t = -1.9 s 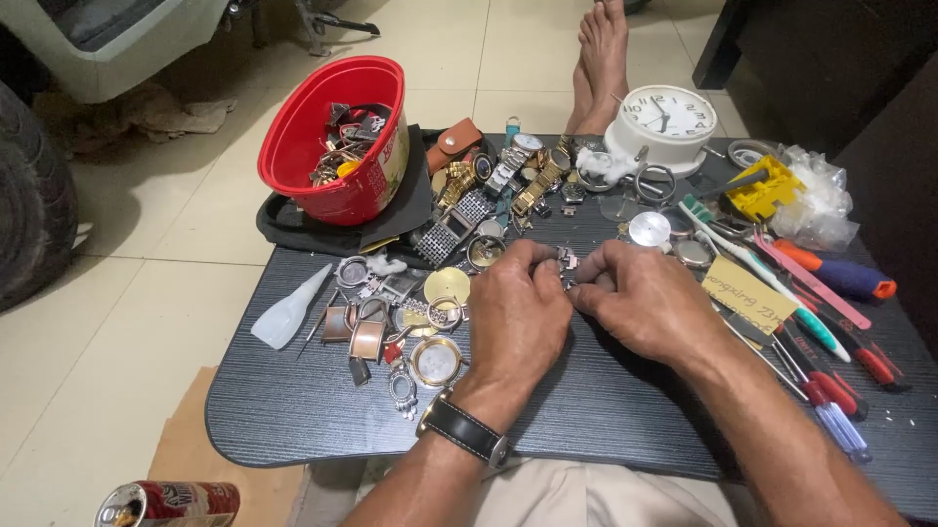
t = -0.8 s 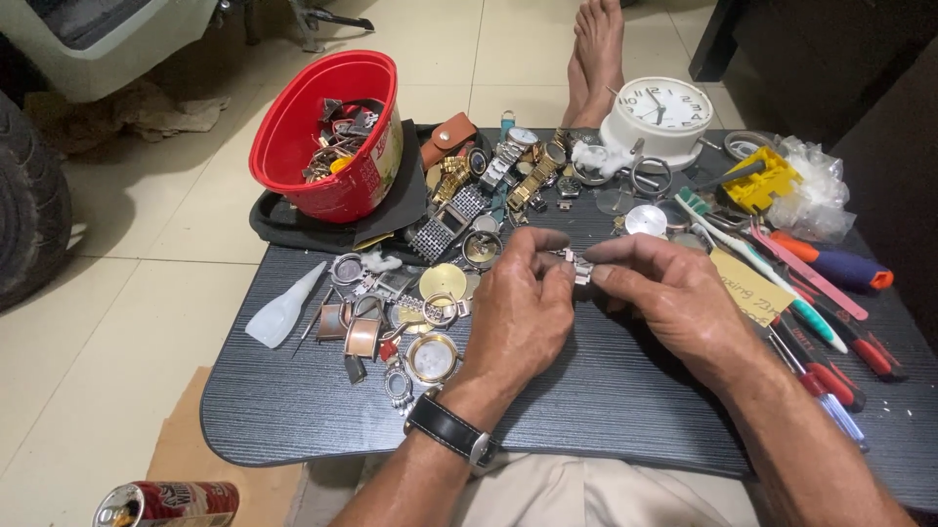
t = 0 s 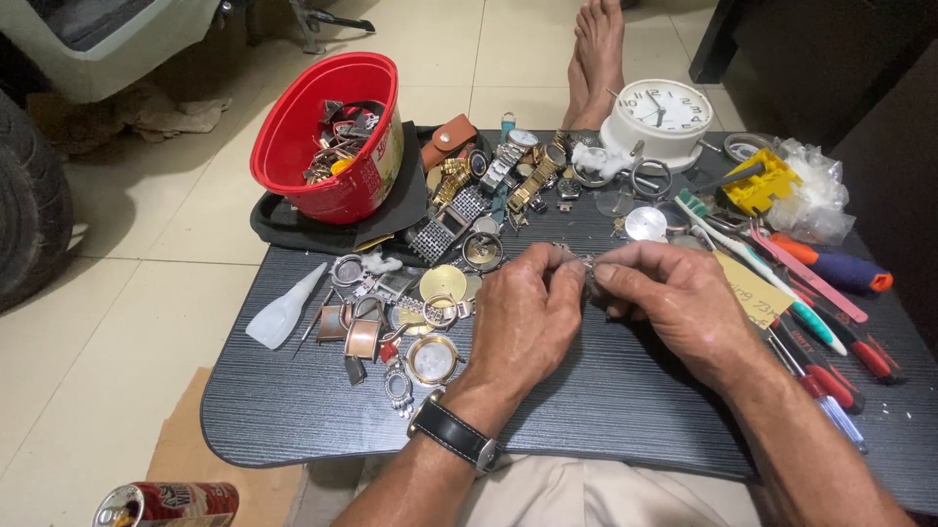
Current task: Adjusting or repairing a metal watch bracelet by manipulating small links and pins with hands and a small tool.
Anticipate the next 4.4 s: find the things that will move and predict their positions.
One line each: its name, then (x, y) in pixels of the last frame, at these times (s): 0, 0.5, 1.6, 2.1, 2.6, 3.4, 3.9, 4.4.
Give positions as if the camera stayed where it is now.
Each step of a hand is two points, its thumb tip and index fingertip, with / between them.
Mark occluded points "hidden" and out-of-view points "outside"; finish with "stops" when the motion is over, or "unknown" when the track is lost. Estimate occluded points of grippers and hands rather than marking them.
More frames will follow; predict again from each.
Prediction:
silver metal watch bracelet: (582, 265) (583, 264) (584, 265) (585, 266) (590, 264) (566, 255) (574, 260) (577, 262)
left hand: (565, 270)/(576, 272) (560, 266)/(571, 275) (560, 263)/(573, 272) (562, 265)/(574, 278) (574, 270)/(582, 276) (538, 261)/(553, 260) (539, 261)/(557, 264) (547, 264)/(562, 268)
right hand: (592, 277)/(593, 272) (598, 281)/(594, 278) (606, 272)/(597, 283) (602, 279)/(595, 280) (597, 282)/(591, 277) (592, 257)/(587, 243) (597, 253)/(600, 245) (593, 248)/(597, 231)

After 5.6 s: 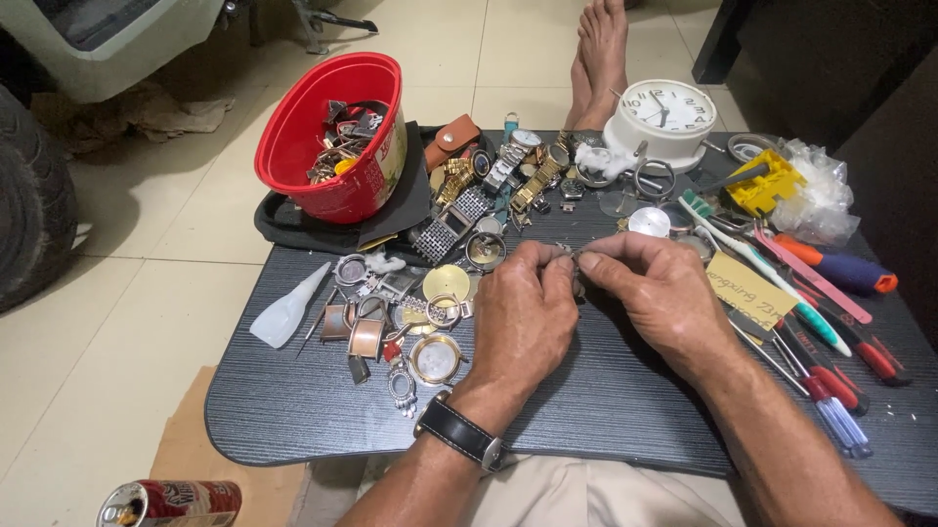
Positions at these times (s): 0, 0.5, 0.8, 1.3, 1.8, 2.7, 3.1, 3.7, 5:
right hand: (582, 268)/(581, 260) (591, 259)/(586, 250) (603, 264)/(578, 253) (589, 270)/(584, 283) (586, 271)/(586, 282) (599, 255)/(607, 220) (593, 256)/(596, 236) (583, 263)/(585, 244) (592, 264)/(581, 272)

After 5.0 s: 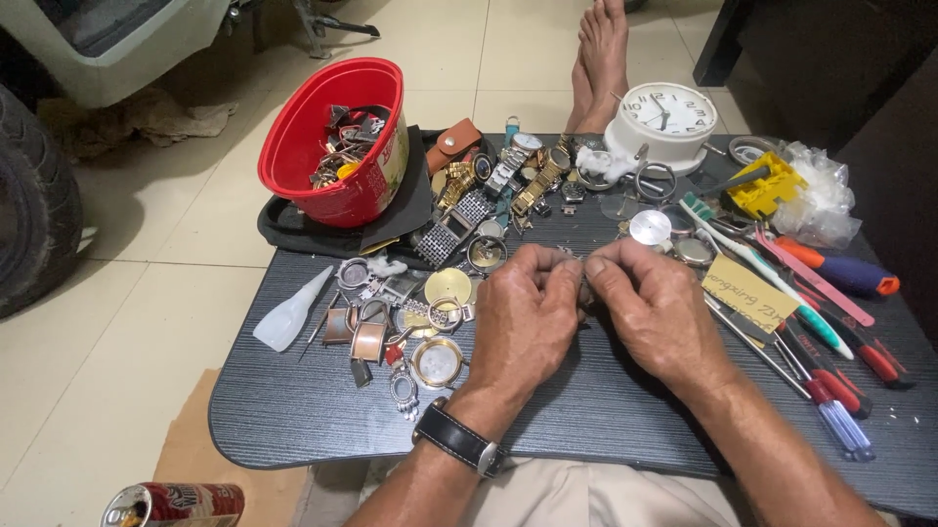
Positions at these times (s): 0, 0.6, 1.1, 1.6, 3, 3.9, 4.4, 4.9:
silver metal watch bracelet: (582, 275) (581, 263) (569, 267) (572, 266) (590, 269) (567, 248) stops
small watchmaker's hammer: (731, 326) (731, 326) (731, 326) (731, 326) (686, 297) (600, 337) stops
left hand: (565, 269)/(572, 271) (562, 263)/(572, 266) (547, 255)/(562, 265) (551, 254)/(567, 269) (548, 243)/(557, 243) (550, 238)/(562, 242) stops
right hand: (593, 268)/(582, 275) (592, 270)/(583, 280) (581, 279)/(578, 279) (590, 275)/(583, 284) (682, 233)/(689, 214) (588, 282)/(597, 262) (590, 279)/(599, 262) (589, 262)/(599, 251)

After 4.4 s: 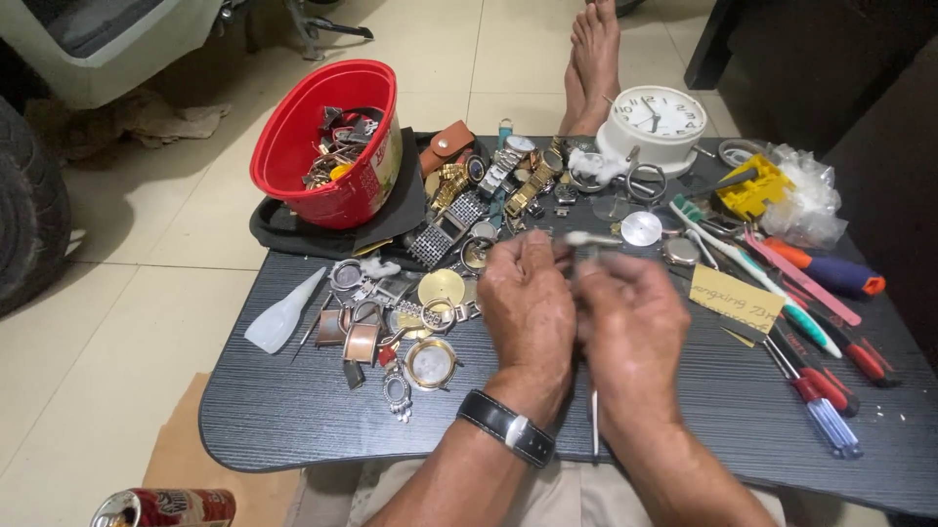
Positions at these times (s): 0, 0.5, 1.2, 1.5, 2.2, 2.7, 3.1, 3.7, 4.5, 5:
silver metal watch bracelet: (560, 249) (558, 246) (555, 241) (590, 267) (577, 266) stops
small watchmaker's hammer: (592, 337) (593, 332) (600, 333) (649, 337) (646, 338) (656, 345) (666, 373) (671, 368) (668, 371) (661, 375)
left hand: (541, 238)/(553, 243) (543, 231)/(554, 239) (542, 232)/(555, 236) (578, 262)/(588, 266) (583, 303)/(601, 297) (585, 315)/(582, 308) (579, 309)/(578, 309) (580, 308)/(583, 302) stops
right hand: (583, 280)/(592, 262) (582, 263)/(592, 251) (588, 268)/(596, 253) (620, 257)/(619, 250) (612, 270)/(613, 259) (623, 301)/(626, 274) (632, 324)/(629, 306) (634, 321)/(636, 299) (633, 314)/(635, 299) (625, 323)/(619, 316)

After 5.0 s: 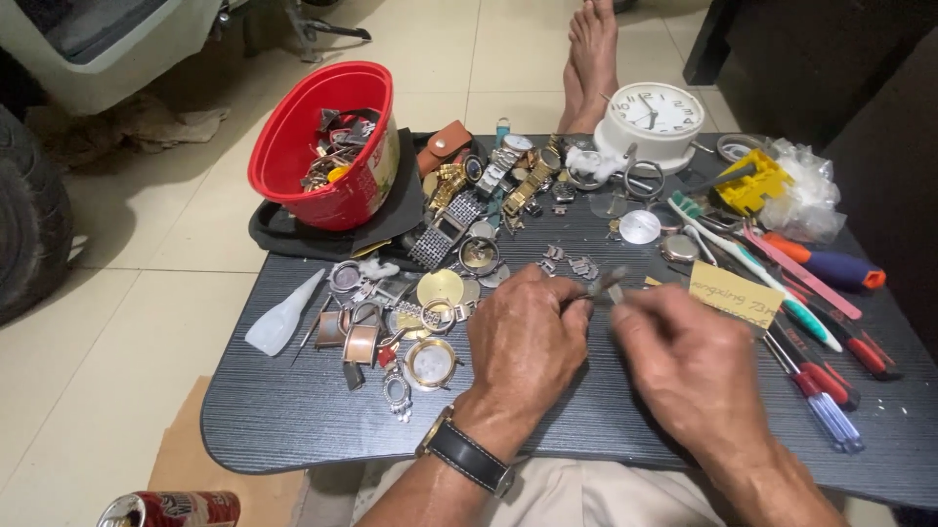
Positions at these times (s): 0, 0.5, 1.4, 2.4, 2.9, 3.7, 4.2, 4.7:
small watchmaker's hammer: (660, 372) (664, 371) (668, 369) (688, 361) (694, 359) (706, 337) (724, 313) (739, 329)
tiny metal link pin: (588, 296) (590, 296) (559, 281) (589, 300) (591, 301) (592, 301) (597, 296) (602, 291)
left hand: (577, 306)/(580, 300) (579, 306)/(579, 301) (569, 288)/(577, 286) (578, 312)/(576, 308) (580, 310)/(575, 311) (576, 309)/(572, 312) (572, 289)/(576, 284) (587, 298)/(593, 293)
right hand: (623, 320)/(617, 313) (628, 312)/(627, 306) (639, 305)/(639, 296) (649, 322)/(648, 311) (655, 318)/(646, 309) (664, 300)/(662, 294) (690, 285)/(693, 277) (606, 317)/(597, 291)

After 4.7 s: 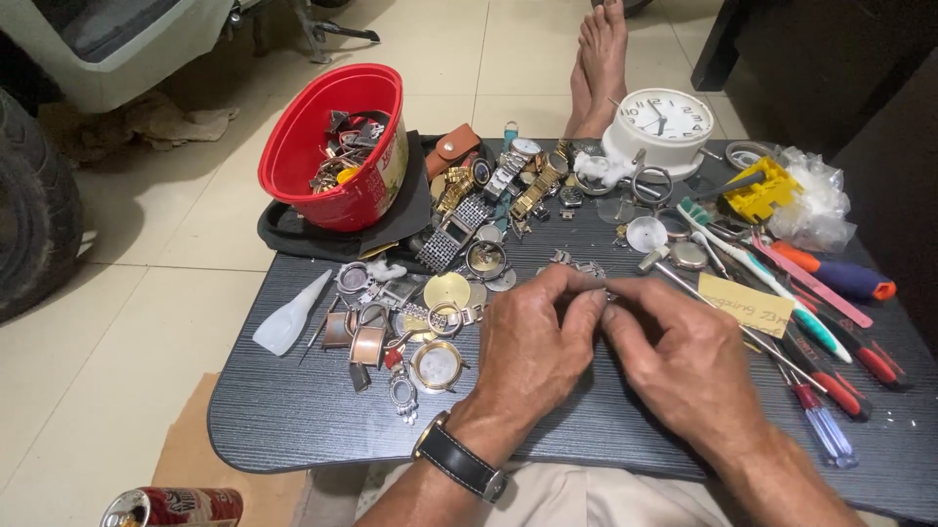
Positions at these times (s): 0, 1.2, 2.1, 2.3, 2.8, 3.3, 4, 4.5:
left hand: (593, 301)/(598, 296) (596, 308)/(597, 299) (584, 301)/(590, 302) (567, 284)/(571, 286) (560, 286)/(577, 290) (567, 287)/(584, 288) stops
right hand: (611, 320)/(602, 294) (625, 310)/(619, 289) (621, 307)/(620, 274) (641, 296)/(642, 276) (624, 286)/(630, 274) (602, 294)/(604, 276) (599, 299)/(599, 282) (605, 299)/(599, 284)

